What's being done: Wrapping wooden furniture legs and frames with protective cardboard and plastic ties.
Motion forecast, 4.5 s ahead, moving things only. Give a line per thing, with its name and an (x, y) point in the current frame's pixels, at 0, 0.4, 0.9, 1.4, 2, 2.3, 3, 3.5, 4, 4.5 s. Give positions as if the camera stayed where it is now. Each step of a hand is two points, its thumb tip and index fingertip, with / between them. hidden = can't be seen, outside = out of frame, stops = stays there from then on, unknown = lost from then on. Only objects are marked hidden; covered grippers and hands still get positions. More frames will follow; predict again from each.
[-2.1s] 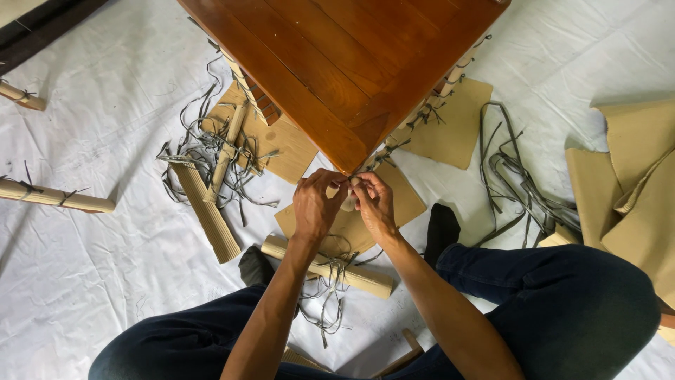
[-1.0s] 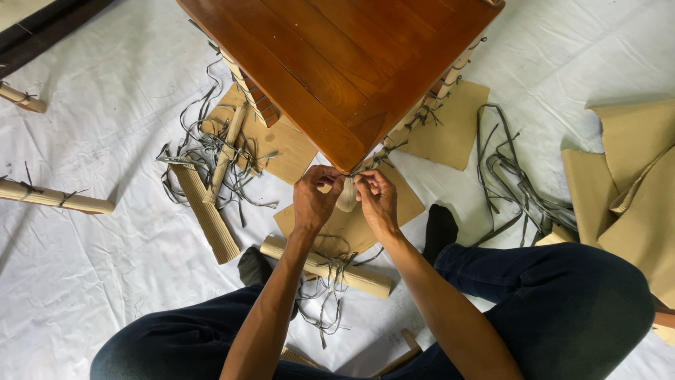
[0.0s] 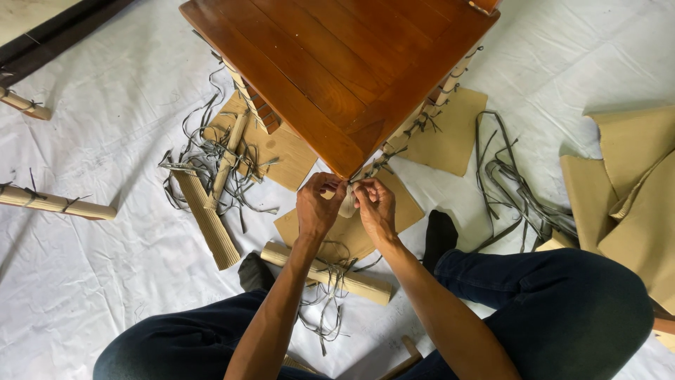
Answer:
grey plastic tie: hidden hidden hidden hidden hidden (333, 266) (337, 265) (341, 249) (362, 161) (331, 162)
small bunch of grey plastic ties: (330, 293) (330, 293) (330, 293) (330, 293) (330, 293) (318, 288) (314, 297) (331, 295) stops
left hand: (345, 185)/(340, 185) (340, 185)/(338, 185) (347, 187)/(347, 190) (346, 184)/(348, 188) (320, 255)/(319, 248) (332, 285)/(329, 271) (332, 270)/(333, 264) (332, 247)/(335, 241) (327, 157)/(327, 147) (322, 169)/(324, 171)
right hand: (355, 186)/(354, 186) (354, 188)/(353, 189) (352, 191)/(351, 191) (350, 194)/(350, 194) (358, 250)/(353, 249) (347, 264)/(338, 257) (345, 252)/(346, 255) (344, 239)/(343, 246) (372, 140)/(371, 140) (373, 164)/(372, 164)

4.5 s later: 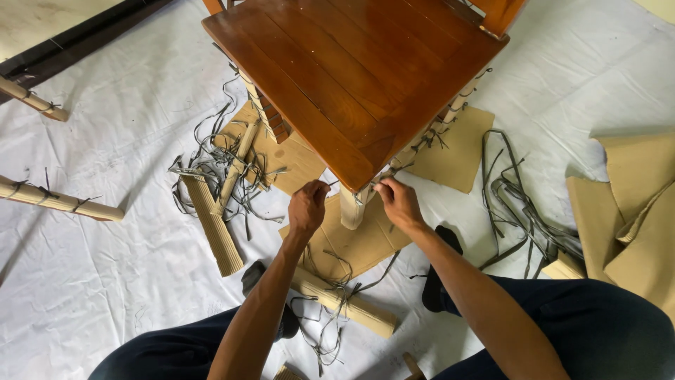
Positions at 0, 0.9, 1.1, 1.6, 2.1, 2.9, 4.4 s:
grey plastic tie: (335, 184) (338, 211) (339, 213) (339, 214) (341, 213) (347, 214) (350, 202)
left hand: (327, 191)/(329, 192) (335, 228)/(338, 229) (338, 230)/(341, 232) (346, 235)/(346, 237) (335, 219)/(340, 218) (348, 217)/(342, 220) (330, 199)/(330, 201)
right hand: (377, 187)/(376, 187) (357, 218)/(348, 211) (351, 219)/(344, 215) (345, 217)/(342, 215) (346, 218)/(340, 217) (354, 218)/(353, 219) (358, 210)/(354, 214)

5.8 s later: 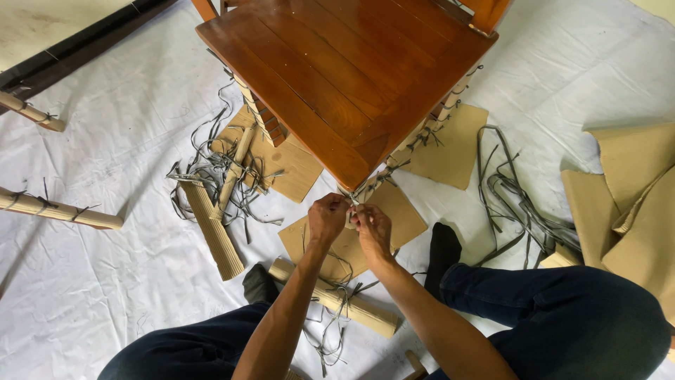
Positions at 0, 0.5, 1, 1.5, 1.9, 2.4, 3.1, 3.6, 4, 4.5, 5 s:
grey plastic tie: (368, 280) (368, 280) (368, 280) (368, 280) (368, 280) (368, 280) (368, 280) (368, 280) (368, 275) (376, 268) (366, 269)
folded corrugated cardboard strip: (335, 297) (335, 297) (335, 297) (335, 297) (335, 297) (335, 297) (335, 297) (335, 297) (335, 297) (335, 297) (320, 309)
left hand: (347, 203)/(347, 203) (348, 201)/(349, 201) (347, 205)/(348, 205) (345, 204)/(344, 205) (345, 203)/(343, 202) (346, 204)/(346, 202) (341, 197)/(341, 197) (335, 199)/(333, 196) (347, 288)/(346, 283) (346, 303)/(341, 296) (345, 318)/(338, 313)
right hand: (358, 208)/(353, 210) (350, 212)/(347, 210) (350, 209)/(349, 210) (354, 204)/(351, 206) (354, 202)/(352, 204) (353, 203)/(351, 204) (361, 202)/(358, 206) (364, 201)/(363, 204) (369, 263)/(368, 262) (369, 294)/(366, 290) (377, 266)/(375, 264)

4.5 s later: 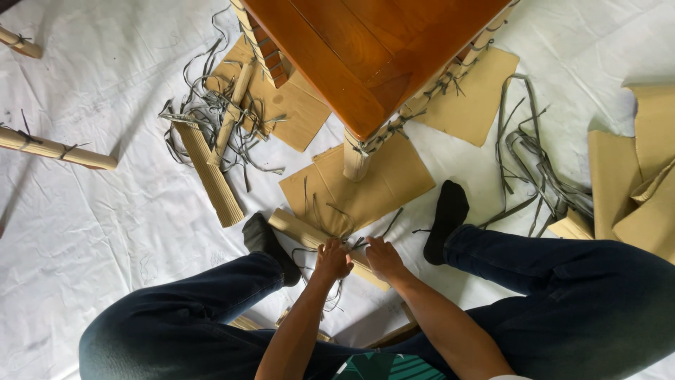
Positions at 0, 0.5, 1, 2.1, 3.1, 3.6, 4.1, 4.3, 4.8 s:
grey plastic tie: (384, 232) (373, 232) (408, 196) (368, 160) (364, 165) (355, 165) stops
folded corrugated cardboard strip: (331, 249) (325, 272) (327, 279) stops
left hand: (350, 266)/(345, 258) (348, 280)/(341, 274) (364, 264)/(363, 256) (340, 136)/(340, 125) (342, 170)/(344, 177) (350, 174)/(351, 181) (355, 184)/(354, 190) (362, 190)/(358, 195) (350, 168)/(349, 172)
right hand: (374, 258)/(371, 254) (384, 230)/(382, 228) (406, 192)/(405, 194) (386, 137)/(386, 132) (378, 173)/(377, 172) (367, 178)/(365, 177) (366, 173)/(362, 166) (364, 172)/(357, 167) (359, 177)/(353, 173)

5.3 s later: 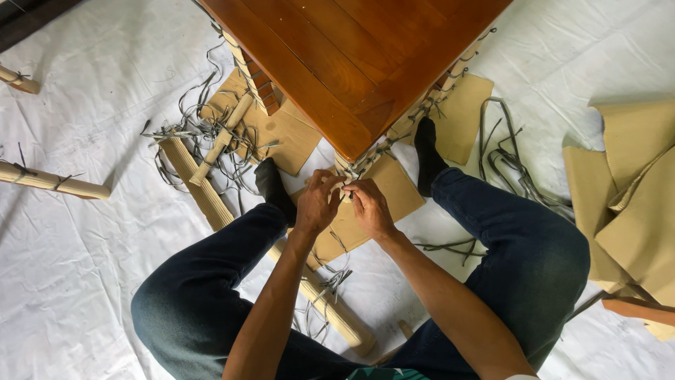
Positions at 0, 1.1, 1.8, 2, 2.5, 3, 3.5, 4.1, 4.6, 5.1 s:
grey plastic tie: (344, 189) (348, 188) (353, 181) (354, 179) (344, 179) (346, 178) stops
left hand: (336, 191)/(343, 182) (337, 185)/(335, 193) (319, 177)/(324, 178) (317, 175)/(323, 178) (318, 171)/(322, 175) (321, 167)/(325, 171) (350, 181)/(347, 180) stops
right hand: (349, 191)/(343, 191) (356, 189)/(356, 189) (378, 180)/(369, 183) (380, 177)/(372, 179) (352, 181)/(357, 177) (360, 181)/(357, 185) (361, 182)/(358, 181) (345, 188)/(351, 192) (347, 186)/(349, 187) (351, 183)/(349, 182)

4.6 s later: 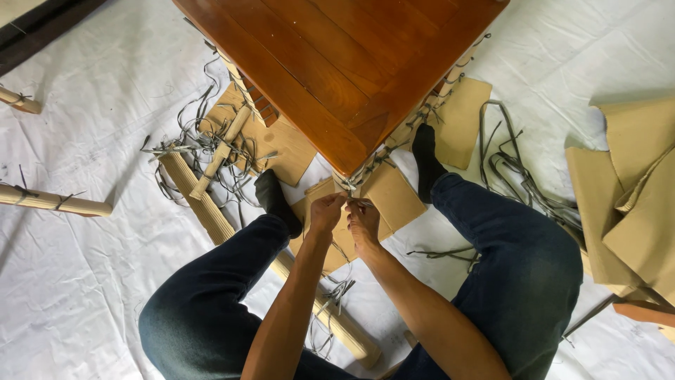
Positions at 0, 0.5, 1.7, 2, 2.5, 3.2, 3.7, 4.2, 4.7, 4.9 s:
grey plastic tie: hidden hidden hidden hidden hidden (327, 282) (313, 275) (309, 259) (374, 242) (377, 242)
left hand: (346, 196)/(345, 196) (346, 198)/(343, 197) (340, 194)/(340, 193) (334, 192)/(333, 193) (334, 246)/(329, 243) (310, 280)/(307, 281) (297, 291)/(299, 289) (306, 256)/(306, 250) outside outside
right hand: (346, 202)/(348, 203) (350, 199)/(348, 198) (353, 192)/(351, 197) (358, 194)/(355, 197) (366, 228)/(367, 233) (346, 267)/(344, 270) (329, 272)/(326, 273) (313, 257)/(311, 262) (376, 220)/(369, 222) (379, 221)/(371, 221)

